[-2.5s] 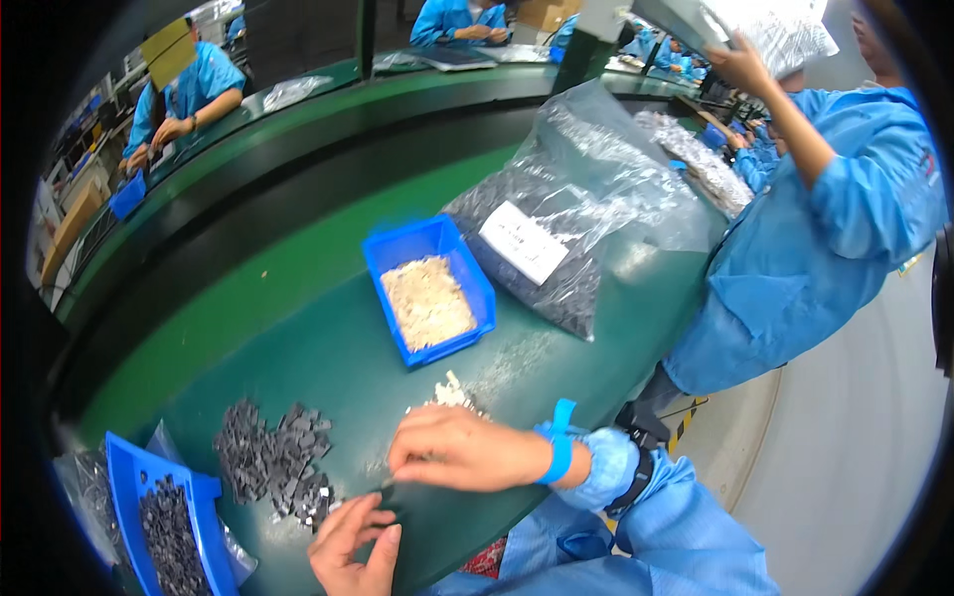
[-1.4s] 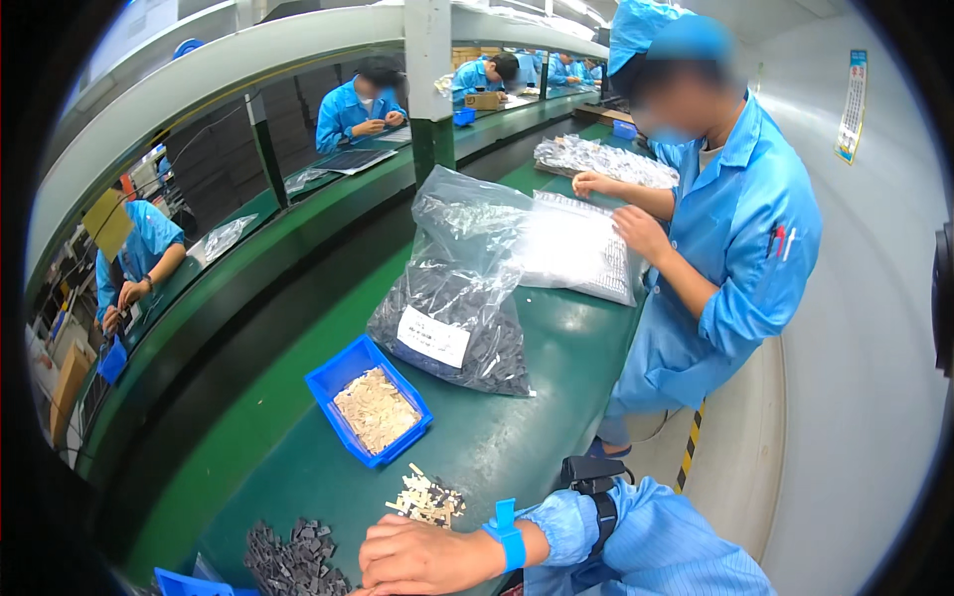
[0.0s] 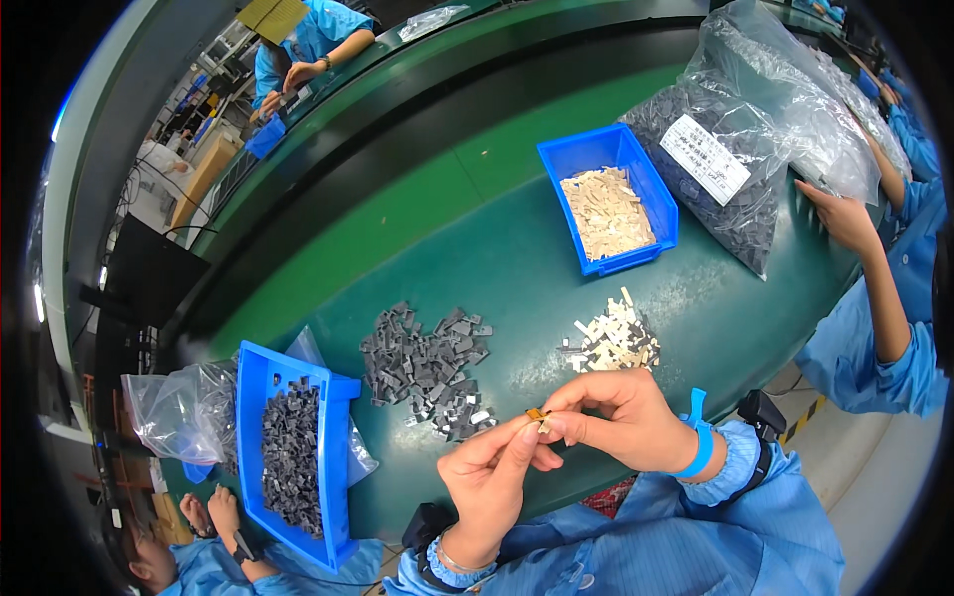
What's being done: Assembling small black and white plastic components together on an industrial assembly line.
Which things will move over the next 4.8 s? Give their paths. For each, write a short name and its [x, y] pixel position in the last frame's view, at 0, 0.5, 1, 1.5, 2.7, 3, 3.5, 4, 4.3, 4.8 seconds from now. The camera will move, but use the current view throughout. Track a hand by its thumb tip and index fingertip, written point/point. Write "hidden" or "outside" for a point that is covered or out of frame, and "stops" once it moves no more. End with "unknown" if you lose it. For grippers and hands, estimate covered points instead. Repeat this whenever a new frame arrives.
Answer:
small black adhesive strip: [535, 416] [529, 417] [537, 417] [443, 422] [503, 416] [459, 290] [486, 308] [521, 332] [548, 350] [643, 364]
cream backing paper strip: [544, 428] [539, 434] [541, 432] [617, 218] hidden hidden hidden hidden hidden hidden
left hand: [529, 429]/[541, 420] [520, 427]/[519, 412] [529, 431]/[539, 418] [442, 437]/[444, 423] [507, 430]/[393, 352] [456, 375]/[367, 320] [459, 344]/[424, 311] [482, 401]/[411, 336] [483, 423]/[425, 362] [517, 445]/[483, 404]
right hand: [556, 421]/[543, 412] [552, 425]/[541, 421] [551, 426]/[540, 420] [632, 217]/[636, 215] [515, 407]/[517, 400] [472, 300]/[478, 298] [451, 317]/[455, 304] [456, 315]/[461, 304] [563, 360]/[558, 358] [649, 376]/[651, 372]

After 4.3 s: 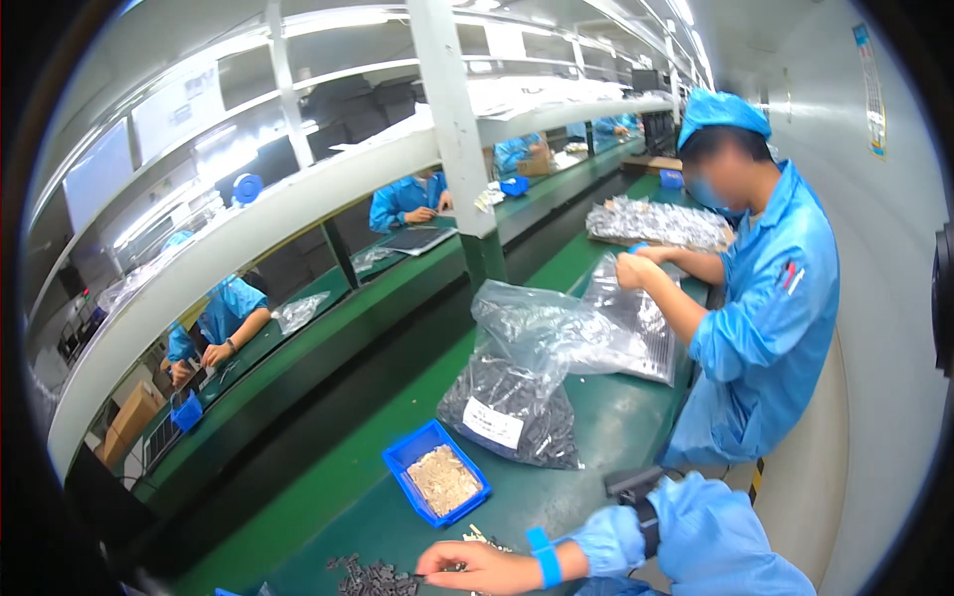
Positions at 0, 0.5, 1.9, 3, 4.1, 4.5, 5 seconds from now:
small black adhesive strip: [419, 575] [499, 564] [436, 585] hidden hidden [466, 569] [444, 593]
flat black plastic piece: hidden hidden outside hidden outside [462, 594] outside
left hand: outside outside outside outside outside outside/[451, 589] outside
right hand: [429, 578]/[429, 577] [506, 569]/[506, 566] [449, 589]/[449, 584] outside/[441, 584] outside/[426, 592] [472, 578]/[467, 571] outside/[453, 594]

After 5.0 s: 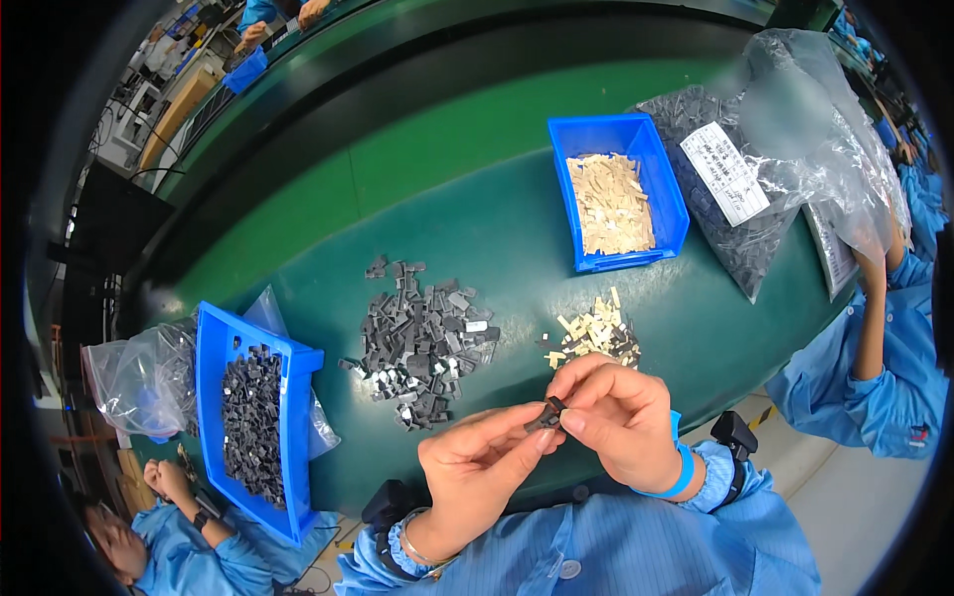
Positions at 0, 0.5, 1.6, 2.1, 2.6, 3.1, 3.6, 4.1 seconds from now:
small black adhesive strip: [555, 404] [552, 404] [554, 411] [519, 413] [536, 416] [553, 419] [570, 421] hidden
flat black plastic piece: [541, 422] [543, 421] [546, 427] [512, 415] [521, 415] [537, 425] [565, 429] [566, 439]
left hand: [542, 438]/[540, 403] [543, 438]/[539, 405] [547, 442]/[543, 410] [507, 427]/[505, 411] [511, 426]/[509, 413] [525, 440]/[519, 410] [550, 451]/[550, 427] [559, 453]/[564, 409]
right hand: [568, 419]/[569, 413] [563, 420]/[567, 415] [562, 427]/[572, 419] [538, 433]/[539, 428] [551, 440]/[555, 430] [564, 436]/[574, 426] [573, 437]/[581, 401] [583, 436]/[584, 434]

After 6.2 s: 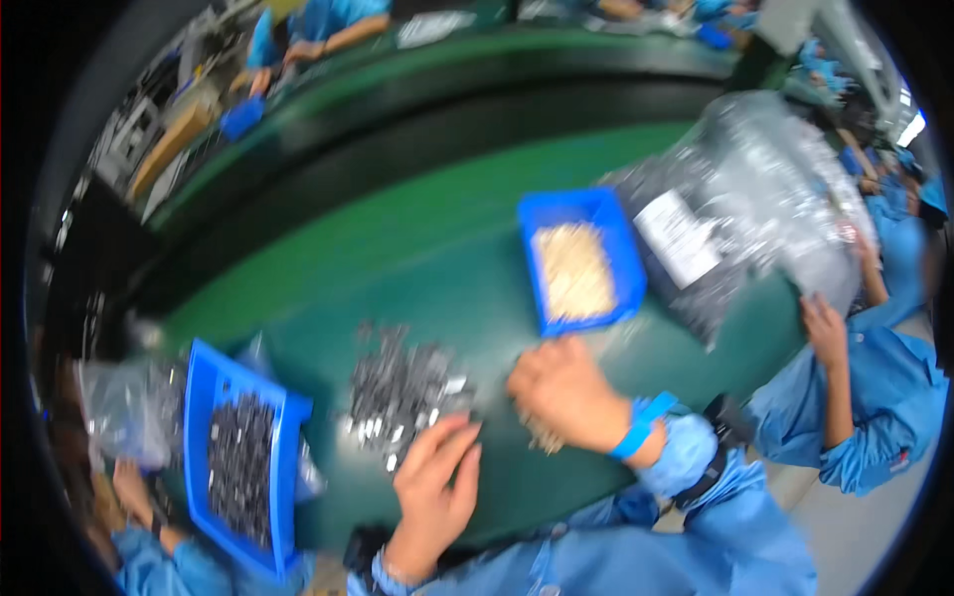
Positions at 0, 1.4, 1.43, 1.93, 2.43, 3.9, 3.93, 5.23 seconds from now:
left hand: [474, 452]/[474, 430] [477, 458]/[482, 439] [475, 457]/[480, 437] [479, 455]/[479, 433] [486, 454]/[485, 430] [508, 474]/[517, 466] [510, 476]/[518, 466] [499, 462]/[496, 446]
right hand: [529, 396]/[526, 389] [532, 399]/[527, 390] [535, 394]/[530, 387] [520, 399]/[516, 389] [524, 397]/[524, 393] [528, 471]/[524, 458] [528, 469]/[524, 457] [512, 459]/[501, 452]

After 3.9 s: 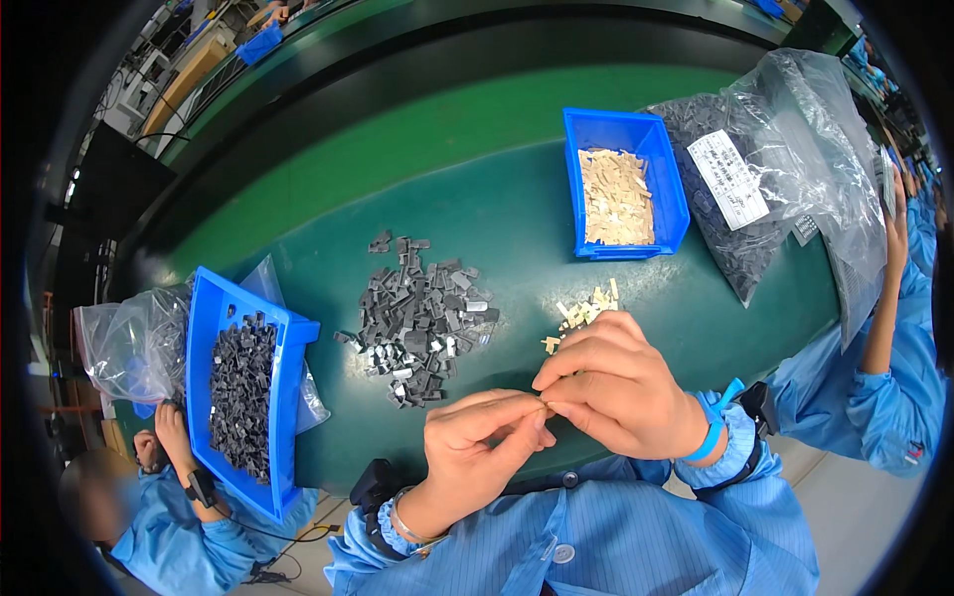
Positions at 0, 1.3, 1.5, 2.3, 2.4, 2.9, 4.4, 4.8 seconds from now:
small black adhesive strip: [540, 398] [539, 380] [478, 381] [409, 392] [413, 403] hidden [541, 402] [605, 316]
cream backing paper strip: hidden [535, 406] [490, 408] [640, 254] [652, 182] hidden hidden hidden
left hand: [536, 413]/[546, 403] [525, 396]/[524, 377] [475, 388]/[477, 390] [400, 401]/[409, 401] [404, 406]/[409, 406] [395, 372]/[394, 365] [512, 406]/[517, 386] [488, 318]/[485, 299]
right hand: [558, 408]/[557, 392] [541, 394]/[529, 385] [506, 401]/[493, 392] [660, 257]/[660, 250] [667, 196]/[666, 192] [594, 261]/[597, 257] [559, 401]/[566, 395] [612, 329]/[614, 330]

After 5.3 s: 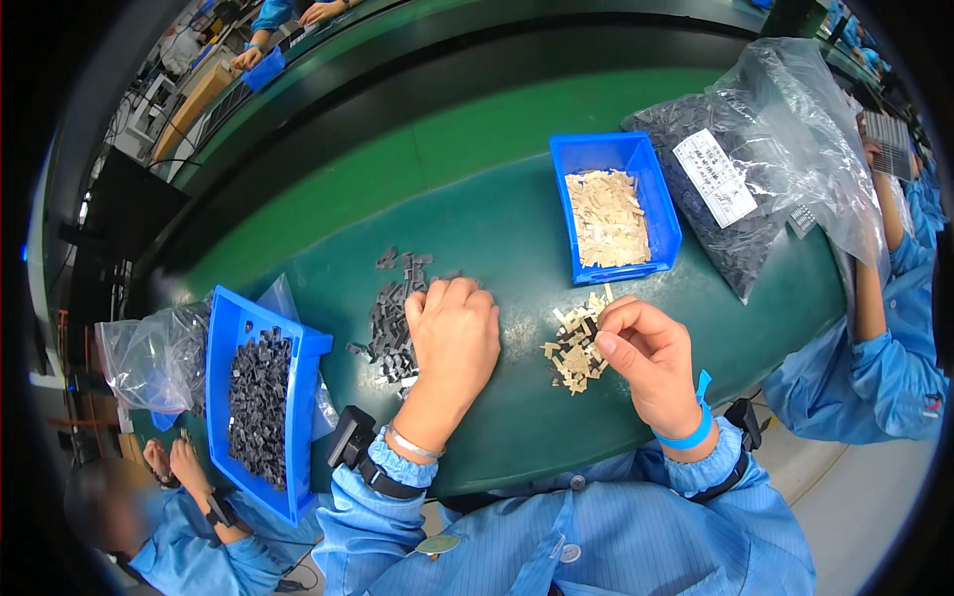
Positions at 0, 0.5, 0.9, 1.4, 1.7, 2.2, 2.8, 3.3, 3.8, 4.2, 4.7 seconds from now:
small black adhesive strip: [598, 335] [567, 369] [564, 351] [554, 367] [553, 370] [551, 375] [551, 378] [548, 384] [559, 376] hidden hidden
left hand: [489, 312]/[486, 306] [529, 389]/[544, 373] [540, 401]/[544, 360] [532, 399]/[534, 367] [532, 403]/[536, 371] [534, 405]/[537, 373] [537, 405]/[539, 376] [534, 398]/[536, 378] [538, 402]/[541, 373] [542, 407]/[541, 365] [550, 419]/[557, 378]
right hand: [599, 341]/[603, 339] [559, 411]/[573, 368] [564, 392]/[572, 360] [566, 387]/[569, 377] unknown

